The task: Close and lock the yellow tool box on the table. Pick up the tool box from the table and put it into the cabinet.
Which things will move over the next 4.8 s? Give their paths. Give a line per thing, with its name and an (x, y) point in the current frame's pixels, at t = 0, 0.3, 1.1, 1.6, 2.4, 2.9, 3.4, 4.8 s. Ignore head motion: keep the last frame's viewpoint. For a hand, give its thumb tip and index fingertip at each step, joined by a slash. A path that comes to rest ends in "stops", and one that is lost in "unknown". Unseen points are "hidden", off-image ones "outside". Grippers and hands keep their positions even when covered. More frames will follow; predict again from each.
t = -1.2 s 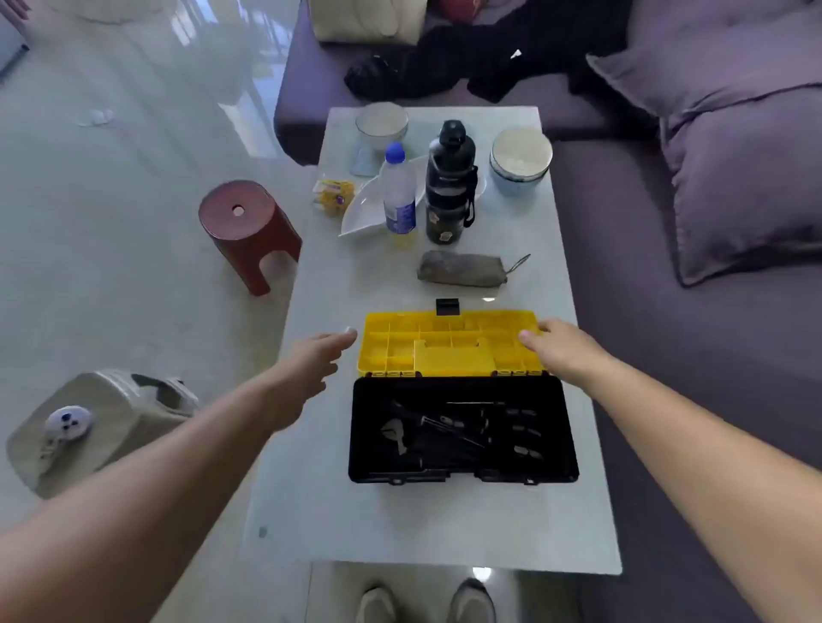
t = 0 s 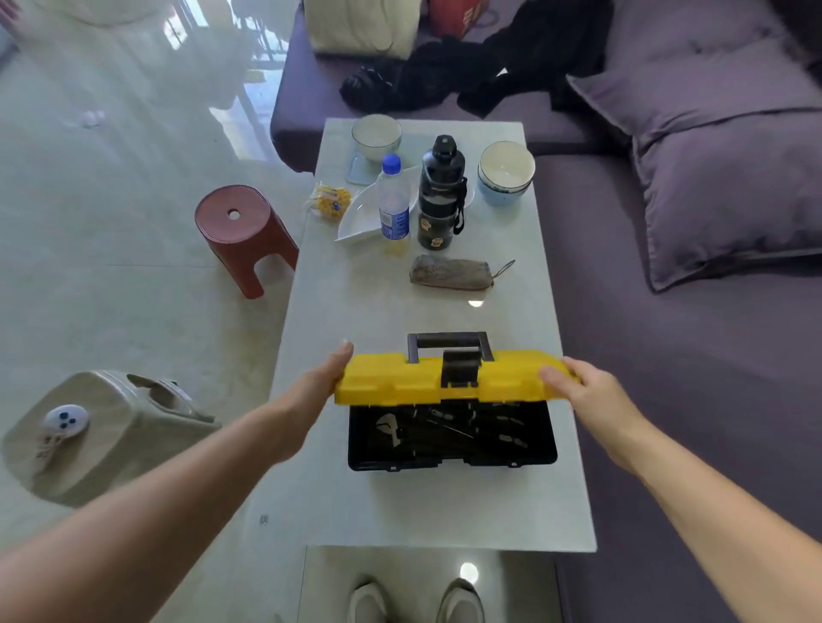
yellow and black tool box: (452, 401) (452, 421) (455, 423) (453, 418) (451, 426) (465, 457) hidden hidden
left hand: (350, 342)/(352, 367) (391, 446)/(361, 414) (425, 465)/(436, 386) (426, 465)/(433, 364) (447, 387)/(456, 376) (484, 443)/(477, 435) unknown
right hand: (542, 367)/(550, 360) (508, 467)/(548, 408) (463, 536)/(459, 477) (472, 445)/(448, 438) (481, 513)/(484, 439) (506, 502)/(512, 449) unknown

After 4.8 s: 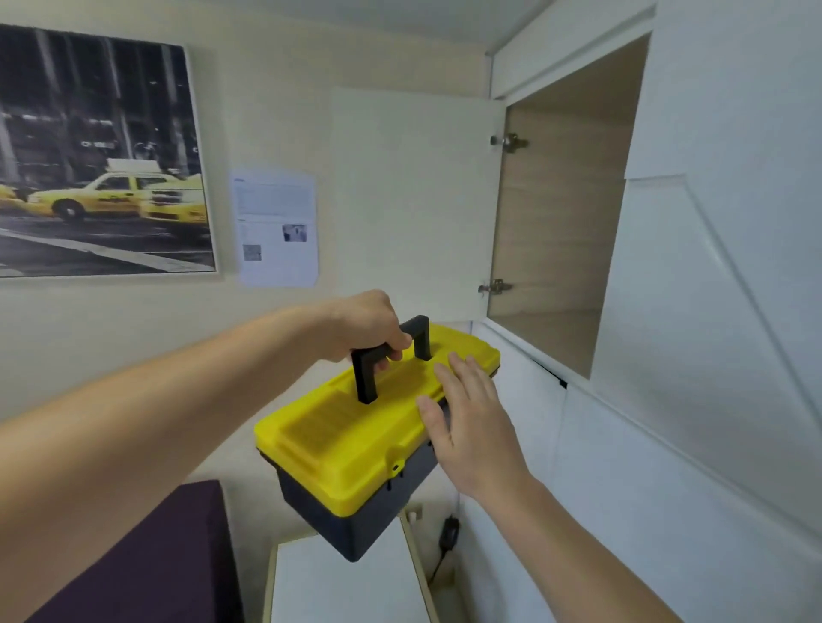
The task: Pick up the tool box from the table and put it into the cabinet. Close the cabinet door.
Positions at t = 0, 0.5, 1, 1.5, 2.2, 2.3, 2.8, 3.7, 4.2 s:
yellow and black tool box: (375, 430) (422, 312) (500, 279) (545, 288) (570, 298) (566, 295) (588, 297) (544, 284) hidden
white cabinet door: (414, 208) (414, 208) (414, 208) (414, 208) (414, 208) (414, 208) (414, 208) (414, 208) (346, 202)
left hand: (408, 341)/(399, 350) (464, 278)/(458, 289) (525, 257)/(522, 266) (578, 268)/(572, 270) (583, 286)/(580, 286) (579, 285)/(581, 289) (596, 282)/(593, 296) (401, 277)/(399, 277) (345, 287)/(344, 280)
right hand: (425, 396)/(435, 360) (463, 315)/(481, 298) (523, 285)/(541, 273) (580, 291)/(583, 298) (586, 289)/(601, 291) (566, 290)/(589, 288) (592, 300)/(609, 293) (450, 289)/(451, 279) (373, 267)/(363, 253)

